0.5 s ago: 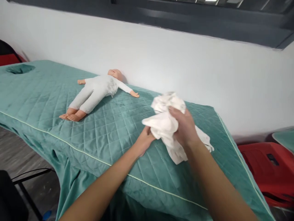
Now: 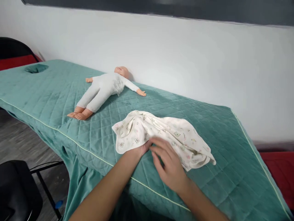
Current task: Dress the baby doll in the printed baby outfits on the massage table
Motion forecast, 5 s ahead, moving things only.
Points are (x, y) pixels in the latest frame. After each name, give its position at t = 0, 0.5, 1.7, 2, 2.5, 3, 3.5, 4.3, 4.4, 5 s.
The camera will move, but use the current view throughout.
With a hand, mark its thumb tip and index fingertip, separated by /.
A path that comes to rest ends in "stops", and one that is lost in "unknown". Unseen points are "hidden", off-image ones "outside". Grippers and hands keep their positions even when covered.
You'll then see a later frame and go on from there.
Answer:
printed long-sleeved baby shirt: (161, 135) (163, 135) (213, 152) (262, 169) (207, 163) (185, 134) (180, 133) (165, 138) (165, 137) (169, 124)
crumpled printed baby pants: hidden hidden (235, 161) (255, 177) stops
right hand: (155, 154)/(147, 149) (177, 144)/(179, 133) (242, 165)/(250, 151) unknown

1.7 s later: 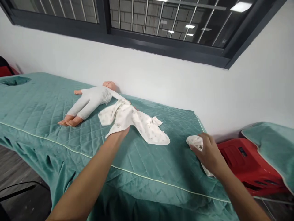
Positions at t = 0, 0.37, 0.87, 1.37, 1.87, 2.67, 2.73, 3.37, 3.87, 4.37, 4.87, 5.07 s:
printed long-sleeved baby shirt: (168, 132) (181, 131) (161, 135) (152, 123) (152, 124) (147, 137) (147, 136) (150, 125) (150, 126) (150, 126) (144, 123) (145, 124)
crumpled printed baby pants: (198, 147) (209, 156) stops
right hand: (192, 143)/(196, 134) (189, 70)/(178, 76) (182, 109)/(175, 111) (181, 108)/(177, 107) (195, 113)/(189, 116) (153, 126)/(160, 123) (154, 126)/(161, 122) (158, 117)/(163, 111) (156, 116)/(163, 114) (152, 120)/(156, 116) (146, 122)/(148, 117) (141, 118)/(143, 113)

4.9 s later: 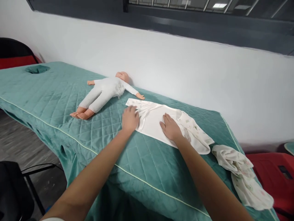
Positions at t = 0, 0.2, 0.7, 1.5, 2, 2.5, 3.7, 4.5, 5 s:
printed long-sleeved baby shirt: (158, 123) (159, 123) (162, 124) (167, 123) (167, 125) (167, 125) (168, 127) stops
left hand: (138, 113)/(137, 108) (131, 107)/(126, 102) (127, 100)/(127, 98) (152, 123)/(149, 125) (158, 138)/(155, 129) (144, 121)/(145, 122) (156, 134)/(157, 135) (153, 131)/(153, 133) (153, 130)/(155, 129)
right hand: (161, 122)/(163, 115) (156, 116)/(157, 111) (151, 110)/(151, 107) (153, 105)/(153, 107) (157, 112)/(157, 109) (161, 106)/(161, 105) (197, 129)/(200, 133) (190, 122)/(188, 120) (178, 120)/(177, 115)

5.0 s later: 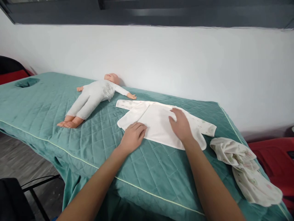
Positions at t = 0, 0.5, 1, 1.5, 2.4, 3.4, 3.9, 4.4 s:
left hand: (145, 130)/(147, 129) (150, 111)/(148, 103) (148, 107)/(147, 100) (149, 107)/(147, 103) (157, 114)/(155, 109) (157, 114)/(155, 109) (157, 114)/(155, 108) (152, 134)/(151, 124)
right hand: (171, 117)/(170, 111) (165, 118)/(173, 113) (172, 117)/(181, 109) (170, 117)/(177, 110) (162, 119)/(164, 113) (163, 117)/(168, 112) (161, 112)/(170, 108) (164, 133)/(171, 125)

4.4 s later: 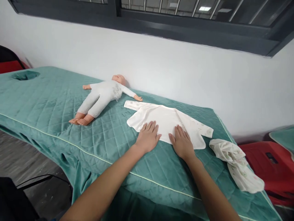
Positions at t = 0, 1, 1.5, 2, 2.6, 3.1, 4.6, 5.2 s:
baby doll with white cloth body: (107, 91) (107, 89) (130, 89) (172, 113) (169, 116) (171, 119) (172, 120) (171, 121)
printed long-sleeved baby shirt: (164, 123) (164, 123) (164, 123) (164, 123) (153, 126) (151, 125) (151, 123) (151, 121)
left hand: (161, 134)/(158, 125) (95, 88)/(102, 95) (118, 87)/(124, 89) (165, 116)/(168, 118) (154, 108)/(153, 112) (147, 109)/(145, 108) (145, 104)/(144, 105) (146, 102)/(148, 104)

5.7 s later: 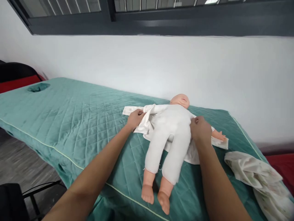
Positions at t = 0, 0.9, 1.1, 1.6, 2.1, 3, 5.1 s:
baby doll with white cloth body: (174, 125) (166, 124) (167, 124) (167, 122) (166, 122) (166, 123) hidden
printed long-sleeved baby shirt: (154, 123) (178, 132) (178, 131) (164, 121) (161, 122) (185, 135) (182, 128)
left hand: (147, 113)/(145, 114) (170, 110)/(172, 108) (174, 116)/(174, 115) (144, 131)/(146, 122) (143, 139)/(144, 140) (187, 116)/(186, 110) unknown
right hand: (194, 120)/(193, 121) (178, 114)/(181, 112) (179, 114)/(182, 112) (178, 115)/(181, 112) (178, 114)/(181, 112) (214, 125)/(212, 121) (178, 120)/(176, 111)

